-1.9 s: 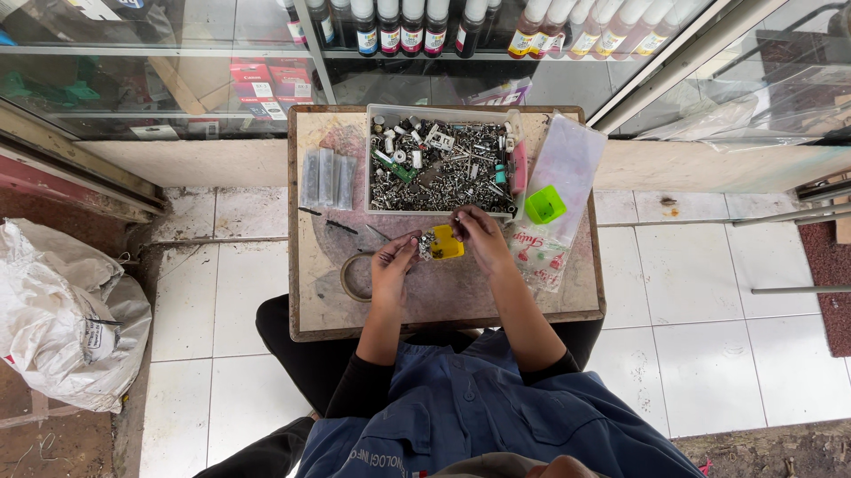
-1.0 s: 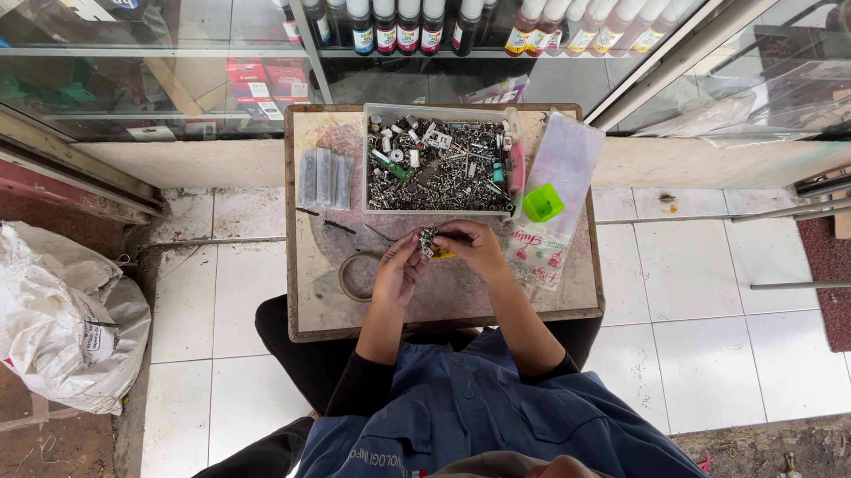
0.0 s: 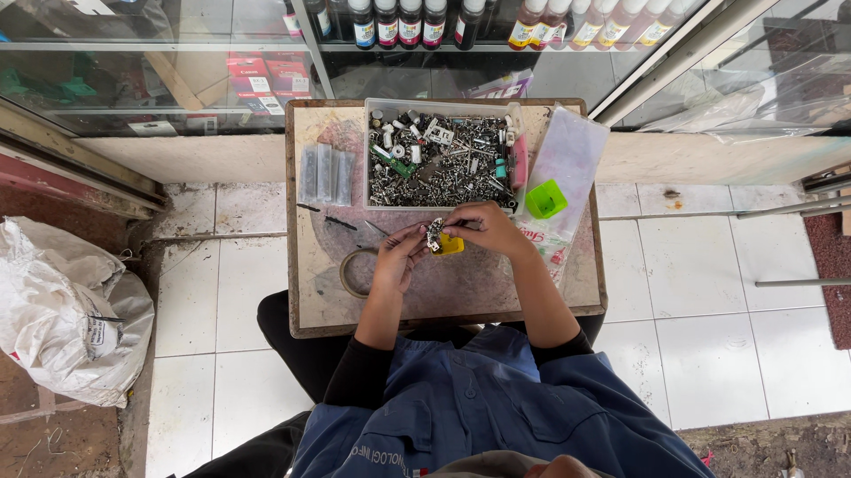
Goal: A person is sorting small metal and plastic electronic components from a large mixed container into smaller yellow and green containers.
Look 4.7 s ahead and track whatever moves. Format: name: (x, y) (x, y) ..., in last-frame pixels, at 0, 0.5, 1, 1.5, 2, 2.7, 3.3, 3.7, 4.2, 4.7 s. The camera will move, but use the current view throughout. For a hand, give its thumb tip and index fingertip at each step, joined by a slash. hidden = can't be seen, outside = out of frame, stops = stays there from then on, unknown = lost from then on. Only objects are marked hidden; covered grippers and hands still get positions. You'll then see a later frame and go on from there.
clump of small metal parts: (433, 234) (428, 230) (424, 223) (423, 220) (424, 223) (434, 226) (435, 232) (431, 228) stops
right hand: (444, 227)/(443, 228) (449, 227)/(448, 227) (459, 220)/(458, 221) (458, 222)/(456, 221) (455, 231)/(454, 229) (441, 230)/(444, 216) (433, 244)/(436, 229) (435, 234)/(434, 222) (446, 219)/(442, 213) (438, 228)/(440, 214)

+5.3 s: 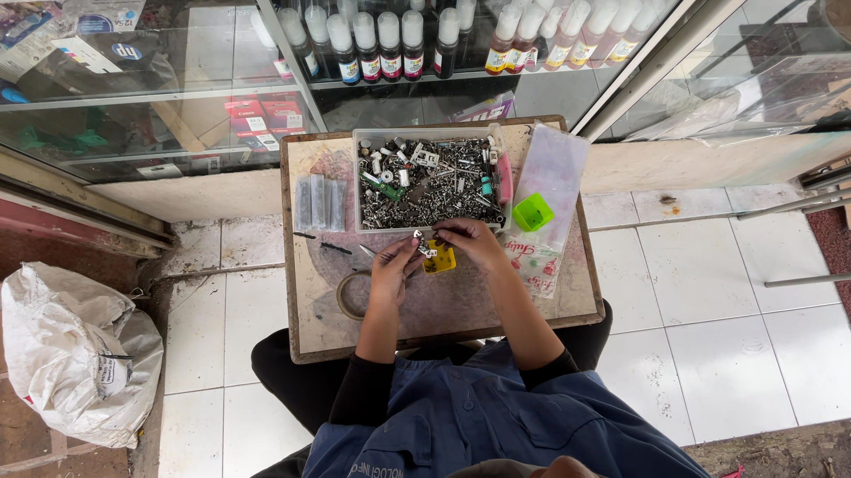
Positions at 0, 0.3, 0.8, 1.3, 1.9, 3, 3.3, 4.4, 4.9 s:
clump of small metal parts: (424, 244) (422, 246) (417, 244) (423, 251) (420, 251) (409, 253) (410, 253) (414, 253) (409, 248)
left hand: (416, 240)/(417, 237) (415, 240)/(414, 238) (416, 242)/(412, 237) (419, 246)/(417, 242) (420, 245)/(416, 241) (405, 247)/(402, 245) (407, 247)/(404, 245) (406, 246)/(408, 243) (398, 242)/(401, 240)
right hand: (439, 232)/(436, 225) (433, 241)/(429, 236) (420, 255)/(420, 242) (427, 253)/(424, 246) (425, 258)/(423, 247) (445, 254)/(438, 251) (434, 243)/(429, 236) (439, 252)/(439, 246) (435, 254)/(439, 252)

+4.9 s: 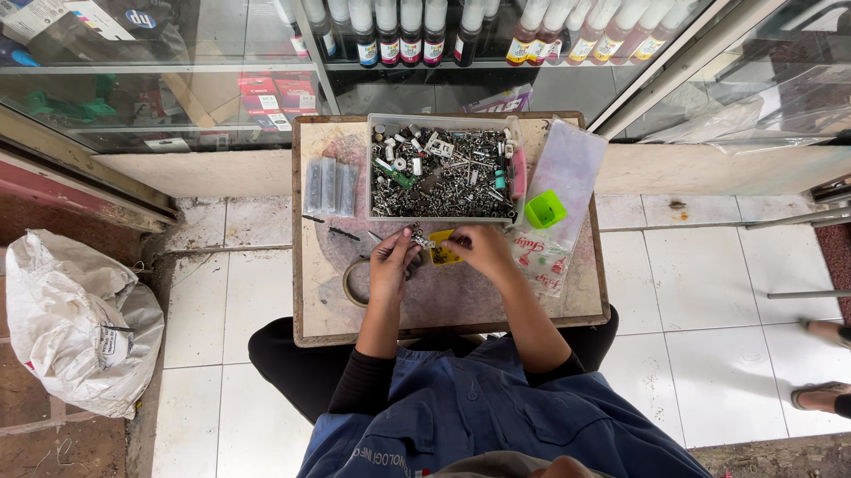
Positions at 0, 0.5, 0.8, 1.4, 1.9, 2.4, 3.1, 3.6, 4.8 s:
clump of small metal parts: (419, 238) (428, 233) (430, 234) (427, 238) (432, 242) (436, 241) (428, 244) stops
left hand: (409, 231)/(411, 229) (420, 234)/(419, 225) (425, 238)/(420, 230) (425, 237)/(422, 233) (428, 236)/(424, 234) (432, 236)/(428, 233) (421, 238)/(420, 235) (413, 236)/(413, 232) (421, 234)/(419, 230)
right hand: (445, 245)/(449, 243) (438, 239)/(436, 228) (430, 242)/(434, 227) (433, 246)/(436, 239) (440, 243)/(438, 241) (444, 242)/(446, 240) (448, 234)/(446, 229) (449, 231)/(446, 224) (451, 205)/(458, 188)

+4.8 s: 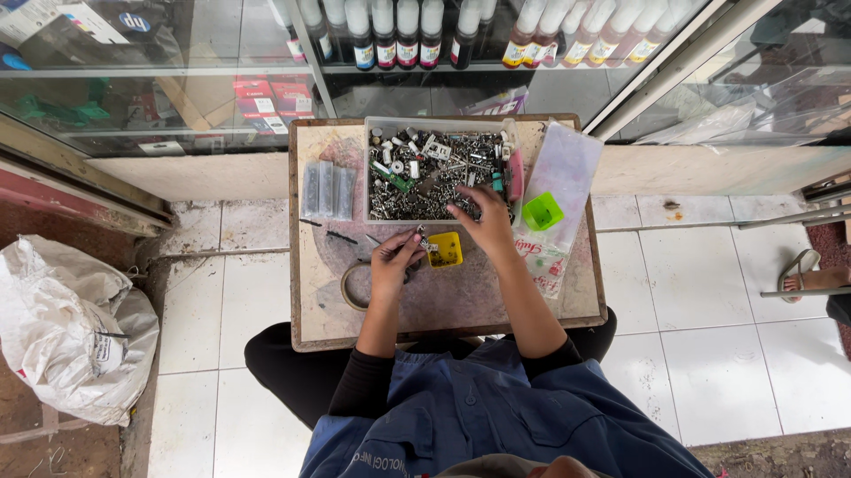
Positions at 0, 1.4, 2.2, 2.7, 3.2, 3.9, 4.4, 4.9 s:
left hand: (419, 236)/(417, 231) (425, 236)/(419, 225) (429, 237)/(426, 231) (430, 237)/(425, 230) (432, 240)/(429, 233) (417, 236)/(412, 232) (421, 236)/(421, 232) (419, 217)/(417, 216)
right hand: (449, 207)/(456, 189) (432, 239)/(431, 222) (439, 245)/(437, 236) (439, 246)/(438, 239) (438, 249)/(437, 242) (449, 243)/(446, 239) (427, 240)/(430, 224) (432, 227)/(434, 224)

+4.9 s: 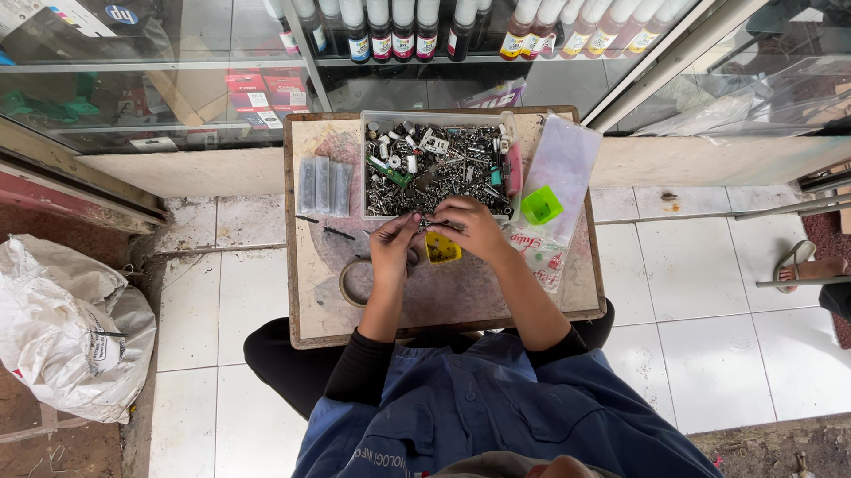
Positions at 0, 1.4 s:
clump of small metal parts: (425, 223) (436, 252)
left hand: (418, 213)/(415, 212) (439, 242)/(438, 239)
right hand: (431, 224)/(433, 221) (445, 257)/(452, 251)

